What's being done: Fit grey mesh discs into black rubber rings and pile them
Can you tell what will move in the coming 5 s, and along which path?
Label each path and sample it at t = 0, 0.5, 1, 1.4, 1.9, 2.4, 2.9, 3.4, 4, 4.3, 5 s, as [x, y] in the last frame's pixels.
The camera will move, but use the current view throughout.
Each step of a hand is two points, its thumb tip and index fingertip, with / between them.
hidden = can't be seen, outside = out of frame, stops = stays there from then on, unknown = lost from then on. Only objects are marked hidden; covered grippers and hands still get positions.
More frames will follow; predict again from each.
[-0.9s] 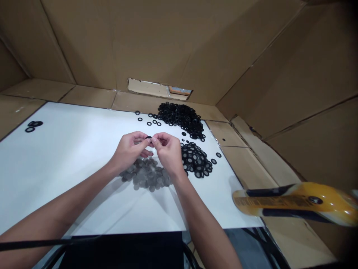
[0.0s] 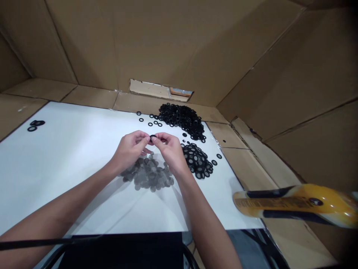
black rubber ring with grey mesh insert: [152, 138] [152, 138] [151, 135] [156, 142] [155, 142] [154, 142] [154, 142] [157, 144] [159, 148] [160, 149] [150, 137]
left hand: [153, 137]/[150, 141] [151, 138]/[149, 141] [149, 134]/[148, 133] [154, 146]/[153, 137] [153, 144]/[153, 137] [150, 146]/[153, 137] [151, 149]/[153, 135] [155, 153]/[155, 138] [154, 149]/[157, 149] [157, 150]/[160, 150] [151, 141]/[151, 139]
right hand: [152, 136]/[153, 139] [151, 136]/[151, 141] [155, 136]/[153, 137] [164, 147]/[159, 146] [164, 144]/[163, 142] [161, 145]/[163, 146] [160, 143]/[162, 142] [163, 142]/[162, 141] [164, 143]/[162, 142] [166, 144]/[162, 140] [158, 139]/[156, 141]

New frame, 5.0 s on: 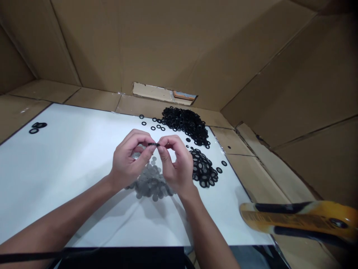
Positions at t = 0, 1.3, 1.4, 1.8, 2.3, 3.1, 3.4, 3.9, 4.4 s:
black rubber ring with grey mesh insert: [154, 145] [156, 142] [156, 142] [153, 143] [155, 144] [163, 145] [210, 161] hidden hidden
left hand: [154, 148]/[155, 147] [157, 144]/[153, 145] [157, 143]/[154, 145] [156, 143]/[153, 145] [158, 147]/[154, 148] [157, 146]/[155, 145] [151, 142]/[149, 147] [128, 173]/[114, 181] [10, 253]/[10, 219]
right hand: [162, 147]/[160, 149] [161, 143]/[159, 146] [162, 143]/[159, 146] [160, 143]/[158, 147] [160, 142]/[160, 146] [170, 143]/[169, 146] [211, 159]/[208, 161] [182, 134]/[182, 132] [165, 128]/[168, 123]

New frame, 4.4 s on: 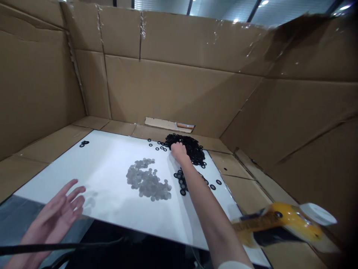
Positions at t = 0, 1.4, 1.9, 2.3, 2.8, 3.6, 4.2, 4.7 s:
grey mesh disc: hidden hidden [156, 171] [153, 161] [153, 162] [151, 161] [150, 159] [150, 162]
left hand: [78, 195]/[76, 183] [151, 153]/[151, 153] [150, 157]/[149, 156] [152, 161]/[152, 159] [153, 162]/[153, 161] [152, 161]/[151, 155] [151, 158]/[148, 154] [152, 161]/[151, 158]
right hand: [167, 149]/[170, 146] [153, 179]/[154, 179] [157, 173]/[155, 172] [152, 160]/[156, 159] [150, 161]/[154, 162] [152, 159]/[152, 161] [153, 158]/[152, 160] [151, 162]/[152, 164]

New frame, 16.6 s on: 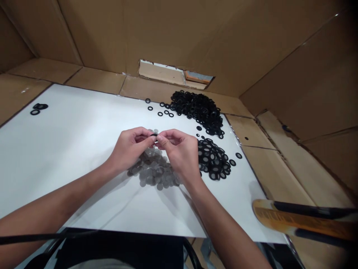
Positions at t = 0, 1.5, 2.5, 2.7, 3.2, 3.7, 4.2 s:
left hand: [160, 138]/[156, 141] [155, 137]/[153, 128] [156, 136]/[153, 128] [155, 135]/[151, 127] stops
right hand: [158, 135]/[158, 140] [173, 137]/[160, 137] [157, 135]/[159, 137] [156, 137]/[157, 139] [156, 136]/[159, 140] stops

